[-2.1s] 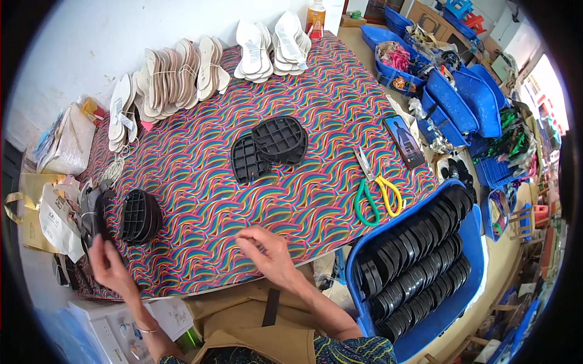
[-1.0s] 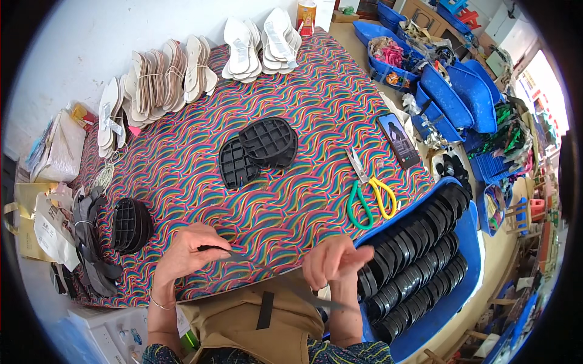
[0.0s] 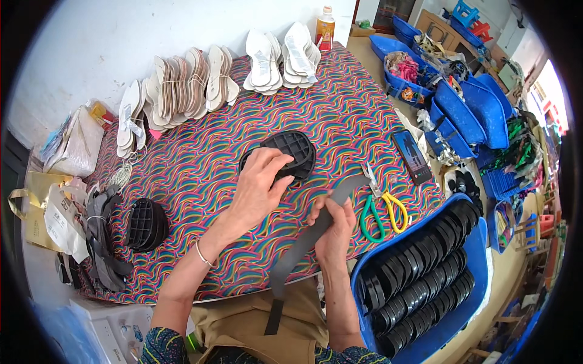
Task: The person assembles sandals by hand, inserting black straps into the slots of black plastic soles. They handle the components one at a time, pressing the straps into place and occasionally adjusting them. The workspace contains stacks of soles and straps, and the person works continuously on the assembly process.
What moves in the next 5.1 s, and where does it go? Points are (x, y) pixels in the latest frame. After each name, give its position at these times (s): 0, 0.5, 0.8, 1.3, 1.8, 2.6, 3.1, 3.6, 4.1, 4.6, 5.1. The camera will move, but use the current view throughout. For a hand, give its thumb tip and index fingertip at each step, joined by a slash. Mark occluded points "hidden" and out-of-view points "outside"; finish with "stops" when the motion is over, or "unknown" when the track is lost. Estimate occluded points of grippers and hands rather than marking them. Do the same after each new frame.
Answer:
dark gray strap strip: (310, 237) (307, 210) (306, 214) (308, 215) (313, 204) (295, 250) (293, 255) (292, 258) (293, 262) (295, 268) (289, 274)
black plastic gridded sole piece: (289, 150) (290, 150) (289, 149) (221, 115) (257, 250) (256, 258) (265, 254) (268, 252) (272, 242) (275, 237) (271, 236)
left hand: (289, 179)/(290, 158) (301, 167)/(296, 136) (299, 162)/(293, 137) (196, 115)/(211, 103) (234, 272)/(258, 269) (254, 256)/(243, 234) (254, 243)/(258, 232) (257, 242)/(261, 230) (257, 234)/(260, 220) (256, 230)/(258, 212) (251, 229)/(247, 212)
right hand: (332, 199)/(330, 194) (312, 170)/(312, 167) (313, 172)/(311, 168) (314, 170)/(311, 168) (320, 170)/(315, 165) (291, 242)/(288, 245) (289, 244)/(283, 225) (289, 244)/(281, 222) (293, 249)/(286, 232) (295, 263)/(289, 258) (290, 264)/(283, 253)

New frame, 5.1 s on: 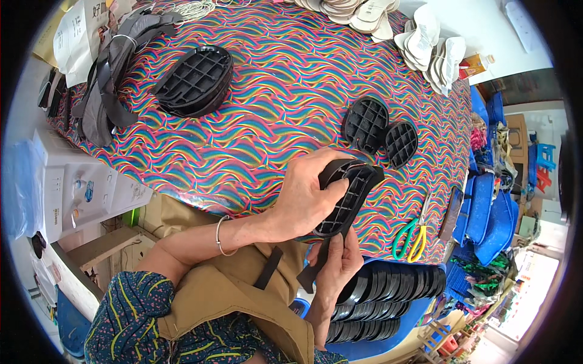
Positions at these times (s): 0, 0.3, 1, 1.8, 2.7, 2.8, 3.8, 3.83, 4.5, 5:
dark gray strap strip: (328, 241) (333, 243) (286, 214) (295, 248) (313, 254) (309, 248) (305, 224) (304, 229) (309, 200) (331, 189)
black plastic gridded sole piece: (344, 197) (344, 200) (254, 237) (270, 252) (273, 267) (274, 264) (295, 244) (292, 246) (297, 236) (313, 226)
left hand: (348, 184)/(353, 163) (345, 193)/(345, 166) (283, 248)/(319, 212) (280, 259)/(323, 221) (285, 262)/(306, 250) (283, 258)/(305, 243) (312, 239)/(324, 223) (311, 241)/(324, 226) (313, 223)/(326, 201) (328, 209)/(343, 187)
right hand: (338, 233)/(335, 217) (347, 225)/(340, 214) (296, 228)/(297, 205) (352, 260)/(360, 247) (382, 250)/(389, 245) (373, 250)/(381, 243) (361, 248)/(368, 249) (367, 248)/(373, 249) (330, 248)/(333, 248) (329, 234)/(326, 227)

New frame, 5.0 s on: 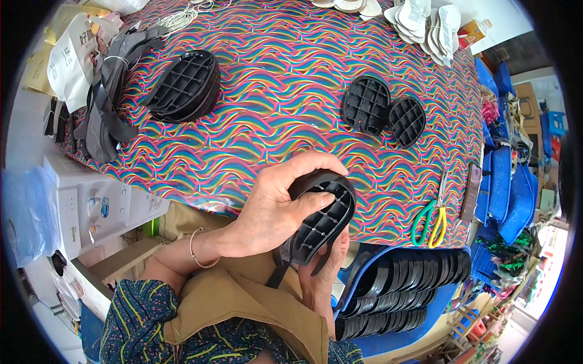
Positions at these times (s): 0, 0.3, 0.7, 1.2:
dark gray strap strip: (333, 177) (343, 170) (348, 162) (356, 164)
black plastic gridded sole piece: (319, 218) (327, 213) (333, 203) (341, 201)
left hand: (329, 198)/(342, 172) (333, 193)/(349, 167) (339, 185)/(351, 159) (346, 185)/(358, 155)

